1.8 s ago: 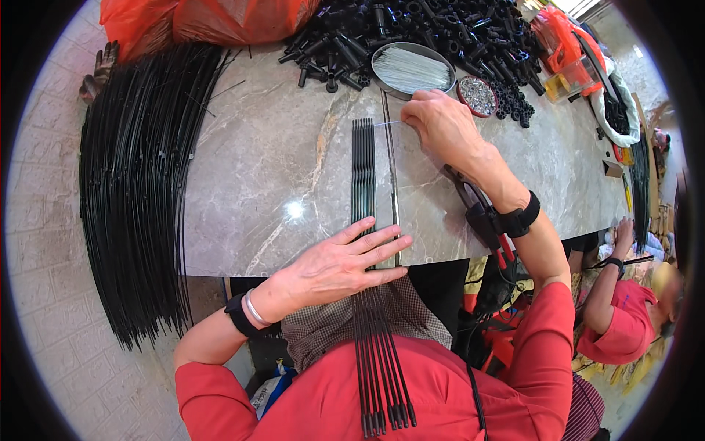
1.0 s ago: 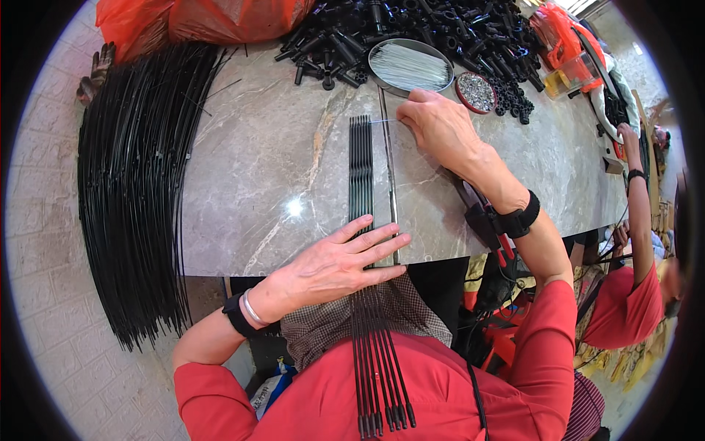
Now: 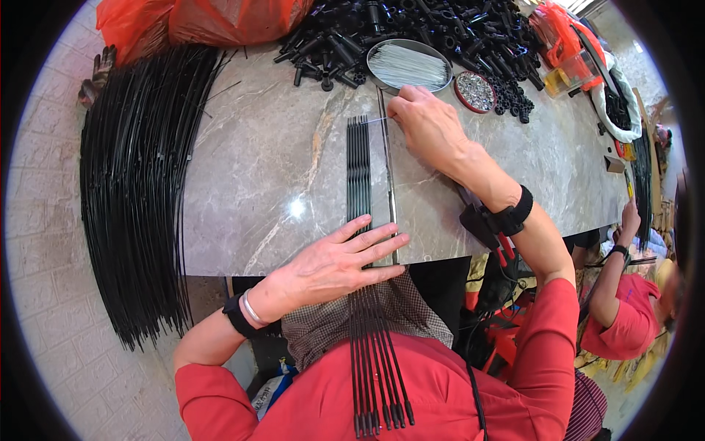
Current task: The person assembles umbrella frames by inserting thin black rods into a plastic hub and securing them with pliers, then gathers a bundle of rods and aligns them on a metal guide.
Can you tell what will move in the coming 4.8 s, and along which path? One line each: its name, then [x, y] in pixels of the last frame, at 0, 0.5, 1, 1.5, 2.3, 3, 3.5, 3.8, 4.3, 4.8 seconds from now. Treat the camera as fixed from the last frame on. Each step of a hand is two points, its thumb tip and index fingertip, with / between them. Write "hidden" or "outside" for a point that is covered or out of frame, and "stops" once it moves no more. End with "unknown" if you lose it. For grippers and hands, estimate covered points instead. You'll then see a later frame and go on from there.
bundle of black umbrella ribs: [362, 258] [362, 258] [361, 259] [360, 260] [352, 259] [348, 257] [353, 259] [357, 258] stops
thin silver wire: [376, 119] [369, 123] [366, 122] [363, 123] [358, 124] [353, 126] [359, 126] stops
right hand: [402, 116]/[396, 112] [392, 119]/[388, 117] [393, 115]/[385, 113] [391, 122]/[384, 118] [388, 124]/[380, 117] [386, 132]/[380, 121] [391, 131]/[388, 120] stops

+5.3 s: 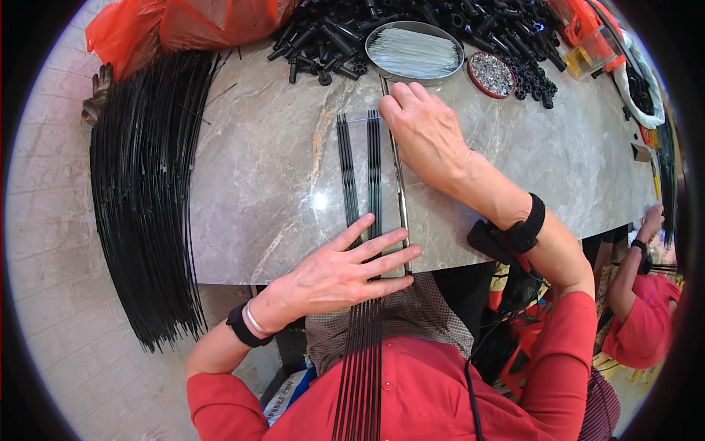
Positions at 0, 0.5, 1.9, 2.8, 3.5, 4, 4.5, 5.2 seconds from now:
thin silver wire: [368, 119] [363, 117] [371, 120] [359, 115] [382, 118] [399, 120] [389, 120] [384, 119]
right hand: [398, 123]/[394, 114] [392, 120]/[387, 111] [406, 117]/[392, 111] [371, 112]/[357, 105] [382, 117]/[354, 112] [427, 120]/[427, 117] [428, 123]/[426, 114] [418, 118]/[414, 116]

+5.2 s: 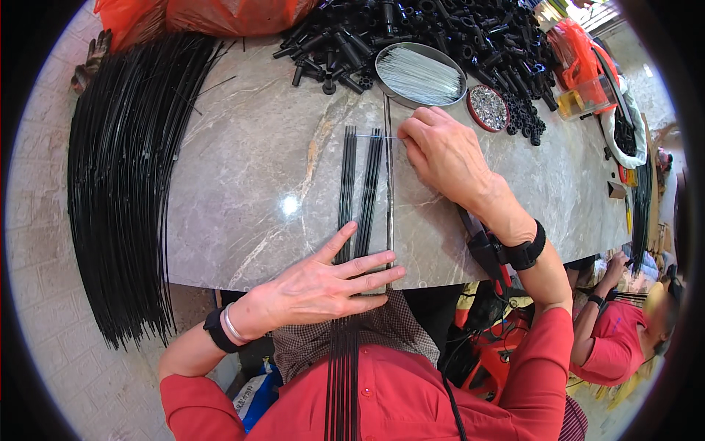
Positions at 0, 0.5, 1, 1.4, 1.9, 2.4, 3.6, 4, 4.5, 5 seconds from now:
thin silver wire: [381, 137] [382, 136] [379, 137] [380, 136] [377, 137] [376, 136] [370, 136] [371, 136] [363, 134] [359, 135]
right hand: [414, 141]/[410, 138] [416, 143]/[413, 137] [413, 144]/[407, 138] [415, 140]/[405, 136] [414, 143]/[405, 137] [412, 146]/[406, 137] [406, 145]/[399, 136] [408, 143]/[402, 135] [397, 138]/[390, 131] [389, 136]/[381, 127]

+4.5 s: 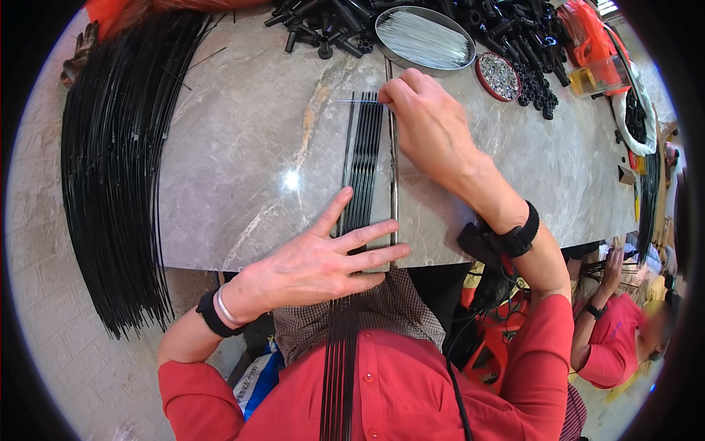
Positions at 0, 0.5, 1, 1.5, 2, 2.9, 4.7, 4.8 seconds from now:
thin silver wire: hidden hidden hidden hidden hidden [427, 41] [372, 93] [372, 93]
left hand: [356, 285]/[373, 280] [353, 283]/[375, 278] [346, 277]/[379, 273] [354, 275]/[387, 271] [354, 276]/[383, 273] [352, 277]/[379, 272] [353, 275]/[387, 273] [353, 276]/[387, 274]
right hand: [401, 105]/[392, 98] [392, 103]/[383, 94] [395, 157]/[384, 144] [382, 177]/[370, 144] [440, 59]/[433, 48] [449, 42]/[446, 43] [417, 99]/[415, 97] [416, 99]/[412, 97]

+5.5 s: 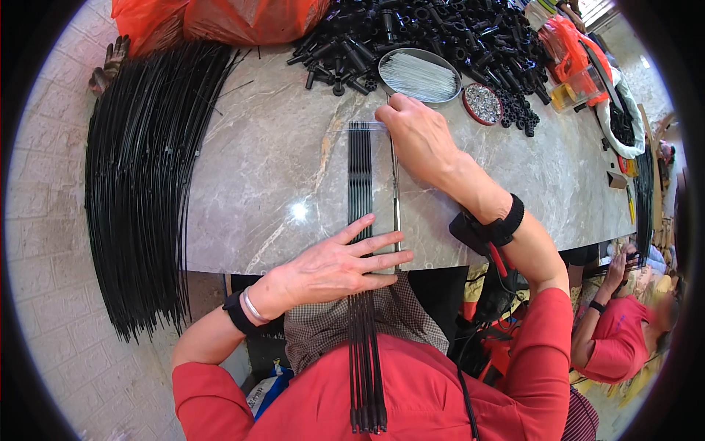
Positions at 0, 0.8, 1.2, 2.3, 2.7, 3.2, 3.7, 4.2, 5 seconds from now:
bundle of black umbrella ribs: [360, 263] [360, 264] [363, 232] [363, 235] [376, 225] [419, 255] [404, 320] [411, 316] [409, 316]
thin silver wire: [360, 129] [360, 129] [357, 126] [362, 143] [369, 148] [379, 155] [389, 163] stops
thin silver wire: [362, 122] [350, 124] [358, 120] [362, 166] [384, 183] [415, 209] [450, 240] [454, 236] [452, 235]
left hand: [362, 283]/[391, 281] [361, 286]/[392, 281] [358, 274]/[395, 270] [360, 241]/[389, 231] [347, 255]/[358, 221] [313, 329]/[312, 286] [348, 350]/[357, 334] [338, 362]/[356, 344] [343, 368]/[350, 345]
right hand: [396, 128]/[390, 122] [379, 130]/[371, 123] [396, 340]/[358, 256] [366, 361]/[355, 340] [365, 384]/[350, 362] [349, 385]/[336, 369] [605, 289]/[600, 266] [492, 293]/[510, 289] [483, 299]/[489, 294]

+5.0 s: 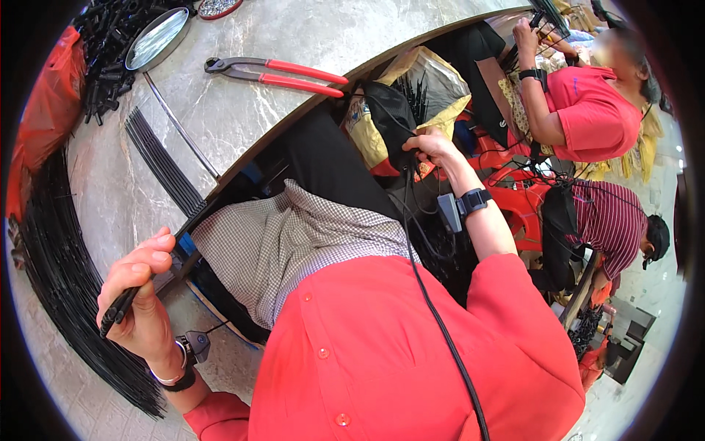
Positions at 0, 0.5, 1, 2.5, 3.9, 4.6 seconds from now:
bundle of black umbrella ribs: [189, 203] [168, 185] [145, 204] [143, 204] [127, 218] [130, 226]
thin silver wire: [134, 117] [113, 104] [88, 125] [84, 133] [73, 175] [72, 181]
thin silver wire: [132, 112] [111, 100] [86, 122] [82, 130] [71, 172] [70, 179]
thin silver wire: hidden hidden hidden hidden [142, 243] [146, 265]
left hand: [145, 291]/[144, 265] [148, 272]/[146, 261] [191, 272]/[185, 253] [201, 249]/[187, 226] [169, 230]/[167, 207] [177, 240]/[165, 211]
right hand: [401, 147]/[408, 138] [420, 107]/[423, 104] [213, 2]/[210, 2] [168, 43]/[172, 42] [198, 204]/[144, 240] [195, 233]/[148, 256]

